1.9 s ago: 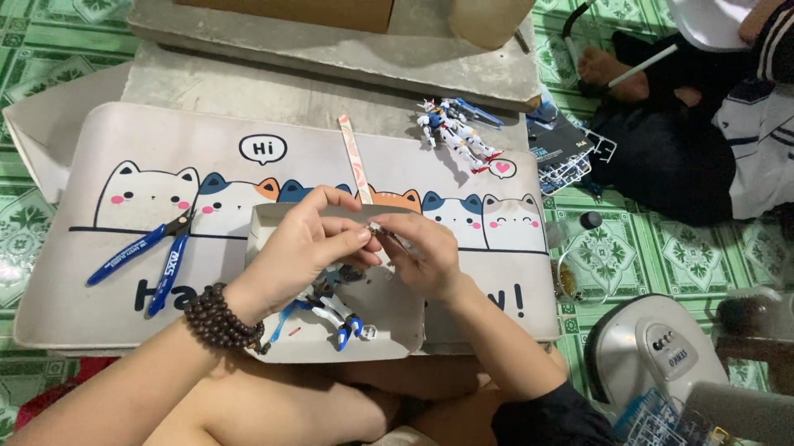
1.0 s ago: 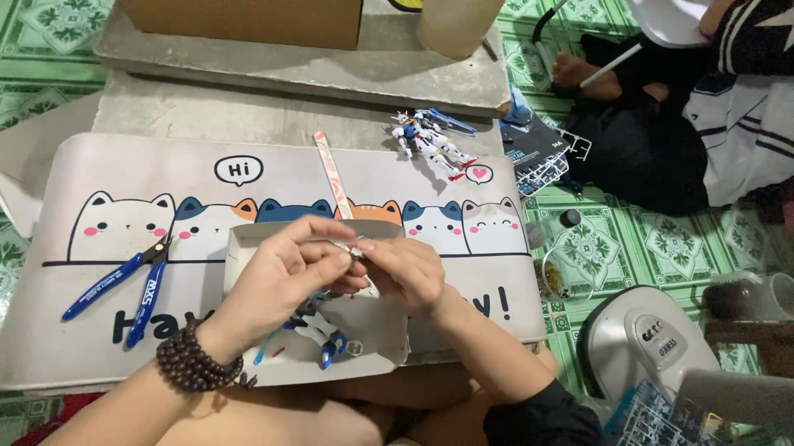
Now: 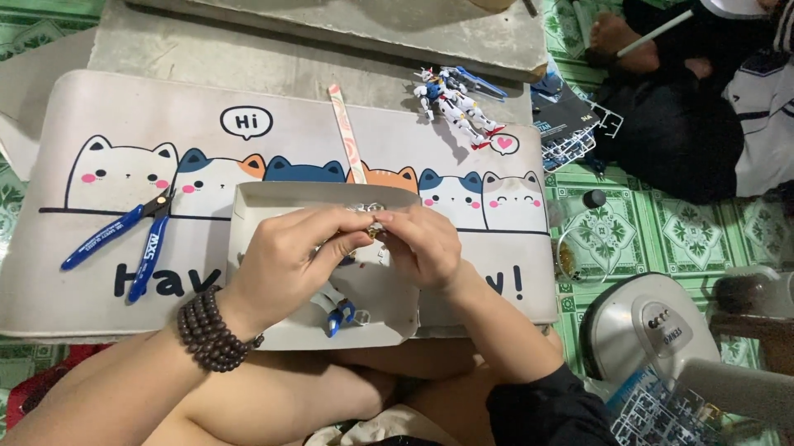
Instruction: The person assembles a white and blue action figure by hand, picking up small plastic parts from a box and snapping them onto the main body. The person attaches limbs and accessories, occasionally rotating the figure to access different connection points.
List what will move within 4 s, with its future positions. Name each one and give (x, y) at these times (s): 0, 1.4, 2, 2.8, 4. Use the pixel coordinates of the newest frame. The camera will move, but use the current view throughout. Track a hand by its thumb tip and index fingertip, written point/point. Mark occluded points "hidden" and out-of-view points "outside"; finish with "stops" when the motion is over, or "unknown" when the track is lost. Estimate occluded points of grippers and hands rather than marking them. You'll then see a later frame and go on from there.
white and blue action figure with gold joints: (328, 292) (328, 292) (328, 292) (328, 292) (295, 276)
small white and grey plastic part: (375, 229) (363, 221) (361, 224) (368, 217) (358, 225)
left hand: (364, 232)/(372, 232) (349, 211)/(358, 215) (348, 212)/(345, 222) (355, 203)/(345, 227) (286, 242)/(286, 214)
right hand: (380, 227)/(376, 212) (374, 229)/(366, 203) (363, 239)/(356, 213) (361, 234)/(364, 203) (381, 222)/(372, 214)

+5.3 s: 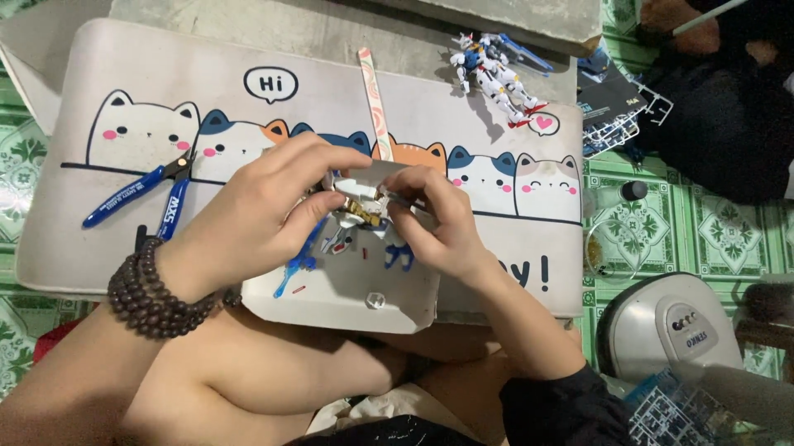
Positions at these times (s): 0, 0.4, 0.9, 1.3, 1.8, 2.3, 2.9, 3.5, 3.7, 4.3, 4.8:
white and blue action figure with gold joints: (360, 211) (368, 215) (360, 201) (368, 199) (369, 198) (368, 199) (364, 204) (356, 208) (380, 197) (424, 174) (418, 166)
left hand: (334, 199)/(363, 167) (335, 200)/(363, 160) (342, 198)/(366, 151) (354, 206)/(365, 153) (359, 200)/(365, 147) (347, 191)/(343, 145) (353, 193)/(346, 145) (355, 195)/(348, 149) (326, 156)/(340, 124) (337, 220)/(336, 196) (373, 203)/(362, 188)
right hand: (398, 211)/(393, 189) (406, 203)/(400, 182) (391, 216)/(387, 200) (395, 208)/(389, 198) (389, 211)/(386, 199) (364, 243)/(372, 184) (364, 232)/(374, 181) (365, 234)/(368, 187) (380, 219)/(398, 172) (412, 192)/(427, 154) (405, 190)/(419, 140)

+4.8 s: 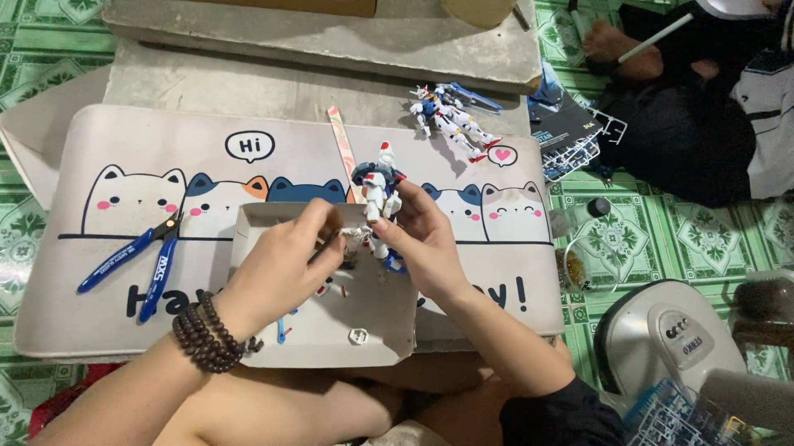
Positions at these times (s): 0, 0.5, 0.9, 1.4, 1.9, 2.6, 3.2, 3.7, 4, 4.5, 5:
white and blue action figure with gold joints: (380, 202) (358, 207) (355, 209) (355, 214) (361, 218) (360, 221) (358, 226) (362, 230) (370, 227) stops
left hand: (346, 239)/(336, 227) (332, 209)/(331, 201) (319, 208)/(333, 186) (334, 218)/(334, 206) (336, 219)/(334, 201) (355, 236)/(339, 219) (341, 217)/(334, 207) (348, 235)/(334, 218) (357, 247)/(341, 227) (353, 244)/(344, 222) (349, 243)/(343, 212)
right hand: (372, 224)/(381, 180) (357, 246)/(369, 183) (359, 244)/(371, 181) (361, 247)/(374, 187) (365, 245)/(380, 191) (367, 245)/(387, 195) (383, 244)/(386, 206) (384, 243)/(386, 205) (387, 239)/(389, 201) (383, 242)/(385, 197) (386, 234)/(387, 191)

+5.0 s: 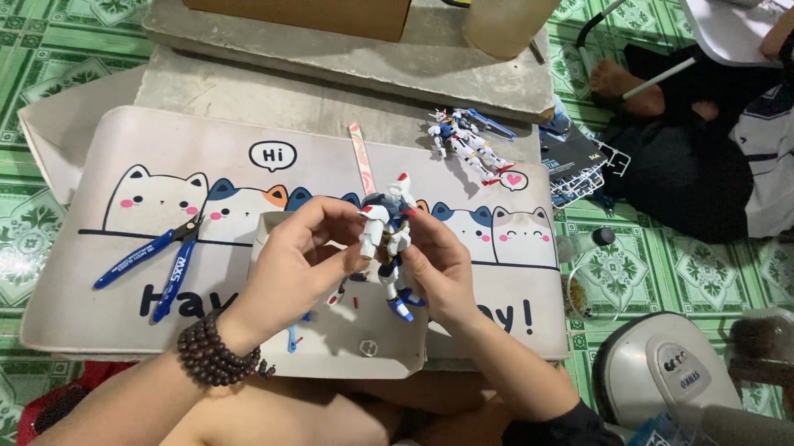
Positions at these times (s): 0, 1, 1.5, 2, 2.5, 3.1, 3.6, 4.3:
white and blue action figure with gold joints: (390, 239) (391, 242) (393, 246) (392, 246) (391, 248) (397, 248) (407, 247) (428, 260)
left hand: (371, 253)/(366, 221) (372, 266)/(356, 202) (371, 267)/(369, 232) (370, 266)/(368, 238) (367, 268)/(366, 245) (366, 264)/(363, 237) (357, 259)/(359, 238) (354, 287)/(357, 264)
right hand: (404, 246)/(408, 204) (403, 260)/(404, 232) (408, 262)/(413, 232) (408, 262)/(412, 233) (410, 263)/(414, 233) (412, 255)/(406, 219) (414, 253)/(396, 223) (434, 275)/(412, 259)

